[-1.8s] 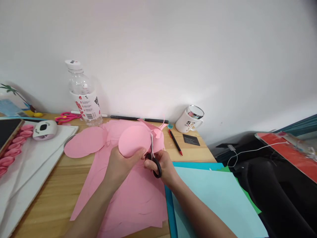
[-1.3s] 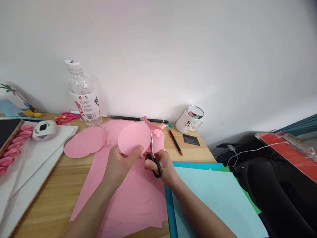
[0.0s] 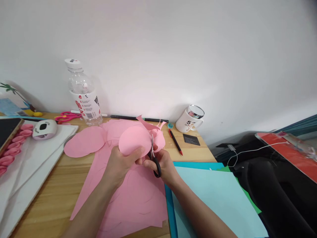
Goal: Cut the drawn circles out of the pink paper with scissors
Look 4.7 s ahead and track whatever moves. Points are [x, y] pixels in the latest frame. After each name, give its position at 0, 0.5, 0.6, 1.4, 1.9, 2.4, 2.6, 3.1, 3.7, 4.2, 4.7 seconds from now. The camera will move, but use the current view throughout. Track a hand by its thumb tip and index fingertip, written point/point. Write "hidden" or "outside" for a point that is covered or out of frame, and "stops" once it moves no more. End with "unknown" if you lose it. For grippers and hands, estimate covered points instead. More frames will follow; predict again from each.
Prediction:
black-handled scissors: [154, 157] [154, 157] [154, 157] [154, 157] [154, 157] [155, 155] [158, 153] [166, 147] [158, 155] [150, 161] [156, 155]
pink paper circle: [135, 141] [135, 141] [135, 141] [134, 139] [134, 138] [134, 138] [115, 133] [99, 142] [93, 150] stops
pink sheet with drawn circles and cut-out holes: hidden hidden hidden hidden hidden hidden [138, 146] [138, 146] [129, 126] [133, 130] [138, 135]
left hand: [143, 151]/[138, 160] [141, 150]/[136, 162] [142, 150]/[136, 161] [141, 145]/[133, 159] [140, 145]/[133, 159] [139, 144]/[133, 159] [124, 136]/[124, 145] [126, 137]/[124, 143] [134, 142]/[120, 124] [140, 147]/[129, 126] [140, 143]/[136, 157]
right hand: [142, 164]/[150, 164] [142, 165]/[147, 161] [142, 164]/[148, 161] [142, 163]/[147, 161] [141, 164]/[148, 162] [146, 159]/[149, 162] [148, 156]/[150, 157] [158, 144]/[159, 143] [145, 159]/[150, 152] [138, 175]/[144, 163] [144, 158]/[151, 162]

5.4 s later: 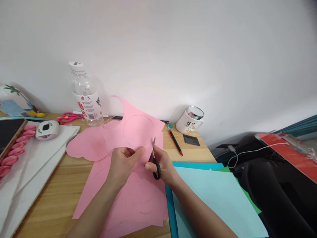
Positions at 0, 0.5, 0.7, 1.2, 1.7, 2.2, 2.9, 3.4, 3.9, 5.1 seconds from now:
black-handled scissors: [155, 159] [156, 157] [157, 157] [158, 156] [157, 155] [157, 155] [159, 154] stops
left hand: [145, 150]/[129, 163] [147, 150]/[131, 163] [149, 151]/[134, 163] [151, 151]/[139, 160] [152, 152]/[137, 162] [152, 153]/[135, 164] [154, 155]/[142, 164] [154, 155]/[141, 165] [153, 155]/[139, 165] [150, 153]/[141, 164]
right hand: [143, 168]/[150, 158] [144, 163]/[153, 159] [145, 162]/[154, 158] [149, 161]/[154, 159] [146, 160]/[154, 159] [146, 158]/[156, 160] [148, 160]/[152, 155] [147, 160]/[157, 158] [148, 158]/[152, 157] [149, 155]/[155, 158]

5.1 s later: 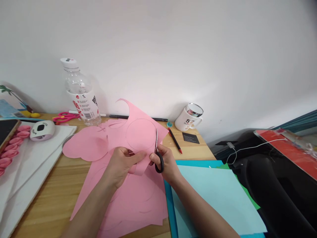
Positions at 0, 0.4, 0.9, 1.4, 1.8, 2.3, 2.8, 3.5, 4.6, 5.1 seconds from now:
left hand: [148, 153]/[139, 163] [147, 155]/[134, 163] [144, 151]/[125, 162] [145, 152]/[124, 162] [145, 152]/[124, 162] [146, 152]/[125, 162] [144, 151]/[123, 161] [141, 148]/[135, 150] [143, 149]/[134, 152] [141, 149]/[128, 154]

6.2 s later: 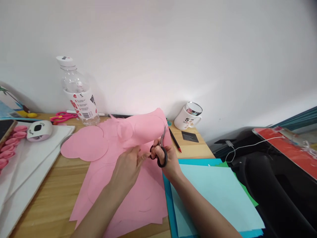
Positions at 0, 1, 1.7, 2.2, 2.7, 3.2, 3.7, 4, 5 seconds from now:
black-handled scissors: [160, 147] [149, 158] [150, 157] [150, 157] [150, 157] [150, 157] [150, 157] [149, 158] [152, 156]
pink sheet with drawn circles and cut-out holes: [141, 129] [125, 136] [126, 137] [126, 137] [126, 137] [126, 136] [125, 134] [125, 133] [129, 137]
left hand: [150, 150]/[147, 155] [141, 143]/[129, 132] [141, 145]/[134, 138] [142, 144]/[134, 138] [142, 144]/[134, 138] [141, 145]/[133, 135] [139, 142]/[131, 136] [140, 141]/[136, 146] [145, 147]/[138, 155]
right hand: [153, 148]/[156, 156] [138, 168]/[144, 159] [141, 163]/[145, 158] [140, 163]/[146, 159] [140, 161]/[146, 159] [140, 161]/[145, 157] [141, 164]/[145, 158] [139, 164]/[142, 161] [141, 162]/[146, 166]

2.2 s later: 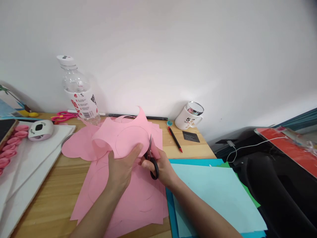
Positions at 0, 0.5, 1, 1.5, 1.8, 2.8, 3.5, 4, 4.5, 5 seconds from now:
left hand: [142, 144]/[134, 138] [142, 145]/[134, 138] [141, 145]/[133, 135] [139, 142]/[131, 136] [140, 141]/[136, 147] [145, 148]/[138, 155] [144, 148]/[135, 159] [142, 144]/[134, 154] stops
right hand: [140, 163]/[146, 159] [140, 161]/[146, 160] [140, 161]/[145, 157] [141, 164]/[145, 158] [139, 165]/[142, 161] [141, 163]/[146, 166] [141, 162]/[144, 161] [142, 162]/[146, 156] [145, 161]/[146, 157] [137, 165]/[141, 160]

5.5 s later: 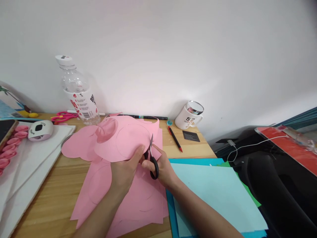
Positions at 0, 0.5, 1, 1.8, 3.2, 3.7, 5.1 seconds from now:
left hand: [143, 147]/[134, 142] [143, 146]/[136, 144] [143, 147]/[136, 143] [142, 145]/[133, 138] [142, 144]/[132, 133] [142, 144]/[132, 132] [145, 145]/[137, 137]

